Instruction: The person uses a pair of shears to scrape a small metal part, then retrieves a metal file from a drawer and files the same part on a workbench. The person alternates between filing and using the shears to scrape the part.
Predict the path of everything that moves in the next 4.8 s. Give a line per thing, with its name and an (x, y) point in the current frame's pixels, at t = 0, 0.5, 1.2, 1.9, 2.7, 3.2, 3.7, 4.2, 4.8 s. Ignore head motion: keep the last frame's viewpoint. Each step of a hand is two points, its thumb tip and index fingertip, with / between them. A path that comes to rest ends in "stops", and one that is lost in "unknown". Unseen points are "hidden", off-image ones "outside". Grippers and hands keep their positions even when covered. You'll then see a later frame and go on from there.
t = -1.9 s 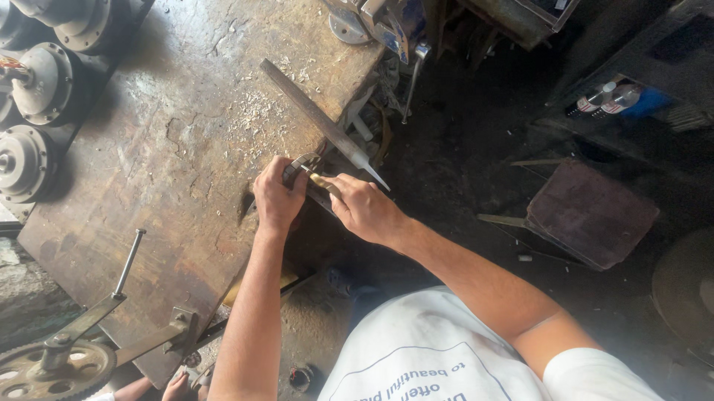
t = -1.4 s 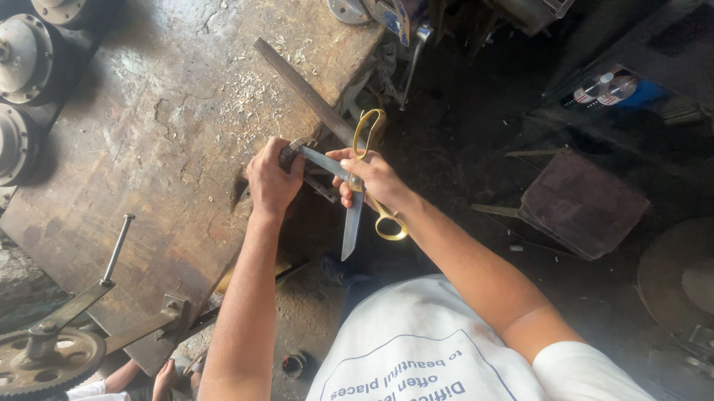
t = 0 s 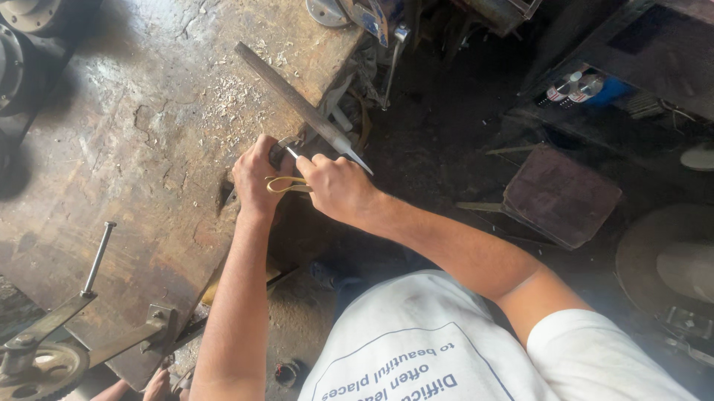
gold-handled shears: (297, 183) (357, 155) (345, 173) (408, 177) (382, 116) (372, 190) (307, 179) (342, 152) (300, 166)
long metal file: (303, 107) (303, 107) (303, 107) (303, 107) (303, 76) (309, 74) stops
right hand: (316, 181)/(306, 162) (324, 145)/(312, 146) (318, 155)/(307, 151) (372, 175)/(372, 146) (359, 108)/(379, 82) (352, 189)/(343, 171) (314, 170)/(303, 149) (316, 145)/(309, 139) (322, 160)/(310, 149)

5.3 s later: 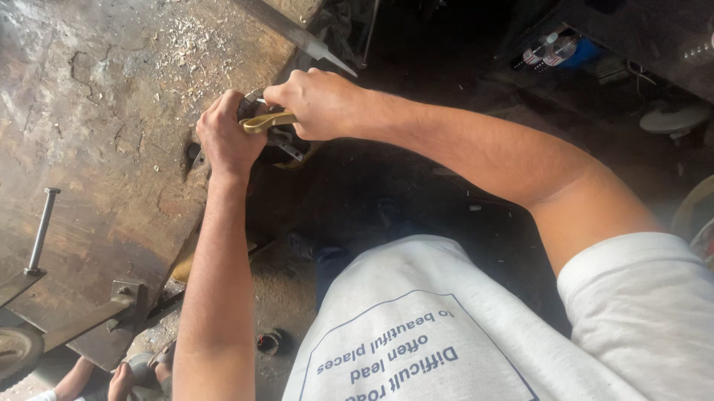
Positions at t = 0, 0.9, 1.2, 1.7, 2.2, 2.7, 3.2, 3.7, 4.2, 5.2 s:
gold-handled shears: (277, 118) (313, 91) (331, 103) (367, 151) (316, 158) (317, 165) (324, 164) (322, 165) (318, 160) (312, 149)
right hand: (287, 107)/(266, 102) (289, 101)/(273, 97) (283, 102)/(269, 101) (332, 133)/(311, 122) (285, 139)/(271, 128) (296, 135)/(280, 129) (296, 136)/(283, 131) (292, 130)/(274, 124) (289, 142)/(279, 130) (283, 155)/(273, 131)

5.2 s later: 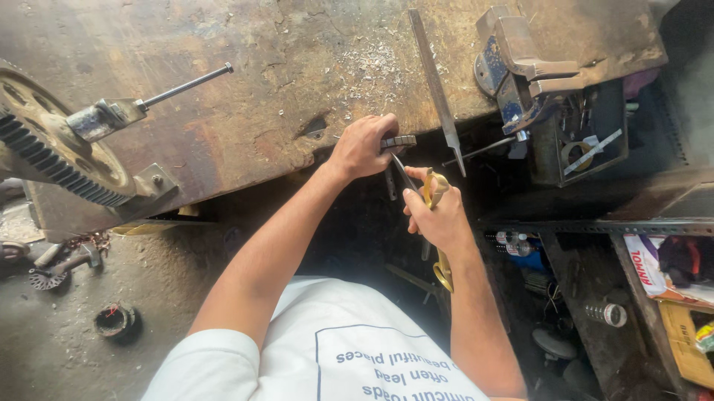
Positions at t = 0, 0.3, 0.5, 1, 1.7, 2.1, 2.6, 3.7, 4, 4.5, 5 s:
gold-handled shears: (430, 206) (428, 202) (422, 200) (421, 199) (415, 207) (421, 210) (428, 195) (270, 42) outside (156, 17) (156, 17)
long metal file: (435, 89) (435, 89) (435, 89) (435, 89) (435, 89) (435, 89) (435, 89) (435, 89) (435, 89) (447, 90) (425, 118)
small round metal part with shaft: (395, 145) (398, 143) (398, 142) (399, 139) (398, 137) (396, 137) (396, 140) (401, 130) (402, 126) (404, 138) (403, 141)
left hand: (397, 149)/(391, 135) (394, 150)/(394, 134) (394, 148)/(393, 132) (399, 144)/(391, 132) (398, 143)/(390, 131) (398, 143)/(388, 132) (395, 147)/(390, 134) (397, 138)/(401, 115) (407, 130)/(398, 120) (407, 142)/(398, 134) (409, 149)/(398, 137)
right hand: (409, 192)/(409, 169) (409, 180)/(406, 163) (407, 176)/(402, 161) (413, 170)/(401, 158) (414, 174)/(403, 161) (415, 179)/(405, 168) (407, 178)/(403, 163) (282, 55)/(280, 12) (178, 6)/outside (449, 89)/(477, 67) (436, 158)/(445, 134)

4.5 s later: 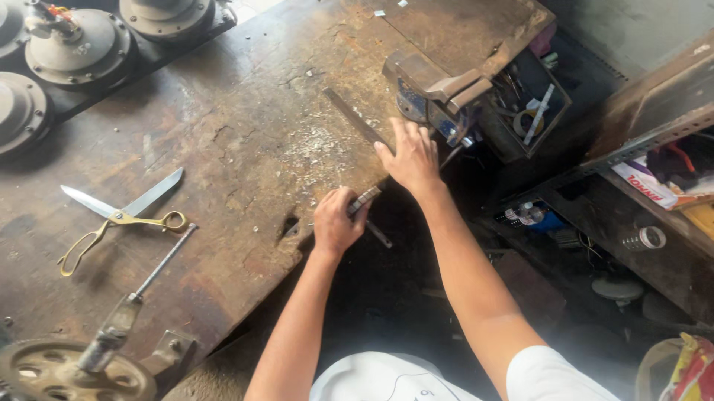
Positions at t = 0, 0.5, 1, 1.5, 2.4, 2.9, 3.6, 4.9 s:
long metal file: (377, 141) (387, 168) (387, 194) (418, 236) (367, 170) (411, 258) (368, 178) (384, 200)
small round metal part with shaft: (363, 202) (364, 203) (366, 205) (369, 214) (364, 201) (364, 218) (363, 207) (367, 206)
right hand: (375, 147)/(387, 120) (399, 198)/(396, 175) (400, 216)/(391, 199) (437, 258)/(420, 237) (379, 194)/(371, 181) (426, 270)/(413, 247) (384, 200)/(376, 186) (395, 221)/(388, 206)

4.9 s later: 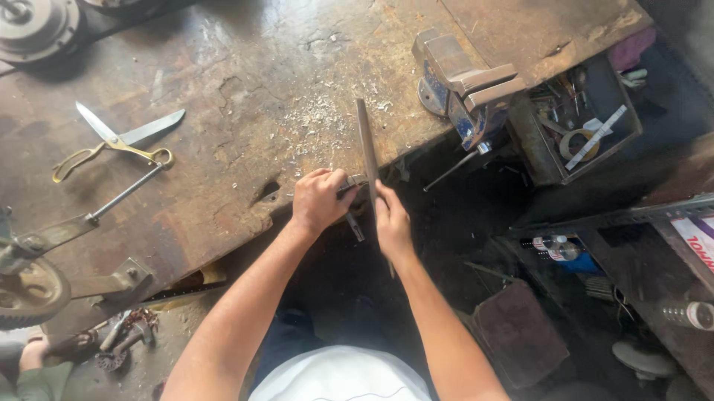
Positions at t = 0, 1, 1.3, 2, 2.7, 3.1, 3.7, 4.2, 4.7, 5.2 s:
long metal file: (374, 184) (401, 239) (369, 183) (355, 165) (358, 163) (357, 163) (359, 158) (381, 204) (368, 190) (369, 172)
small round metal part with shaft: (350, 186) (350, 196) (350, 183) (338, 194) (342, 193) (341, 195) (341, 187) (341, 191) (339, 185) (348, 184)
right hand: (378, 208)/(376, 191) (407, 263)/(397, 241) (374, 215)/(371, 198) (365, 178)/(363, 160) (365, 179)/(362, 161) (365, 183)/(363, 164) (366, 179)/(365, 161) (390, 228)/(383, 207) (382, 208)/(376, 190) (376, 183)/(373, 165)

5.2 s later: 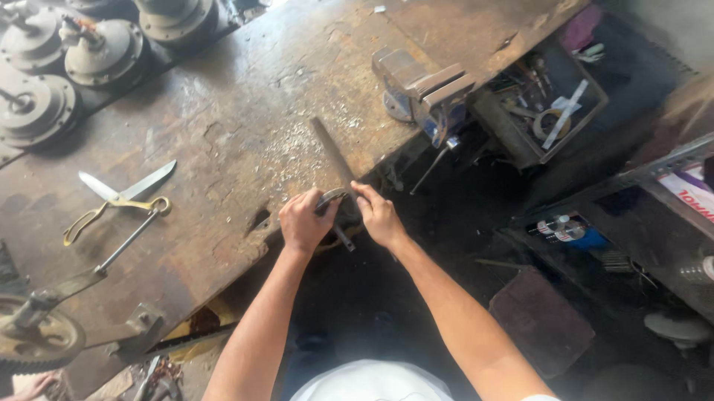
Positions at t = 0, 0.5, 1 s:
long metal file: (350, 186) (343, 183) (396, 254)
right hand: (358, 195)/(353, 179) (355, 199)/(350, 184) (403, 274)/(391, 250)

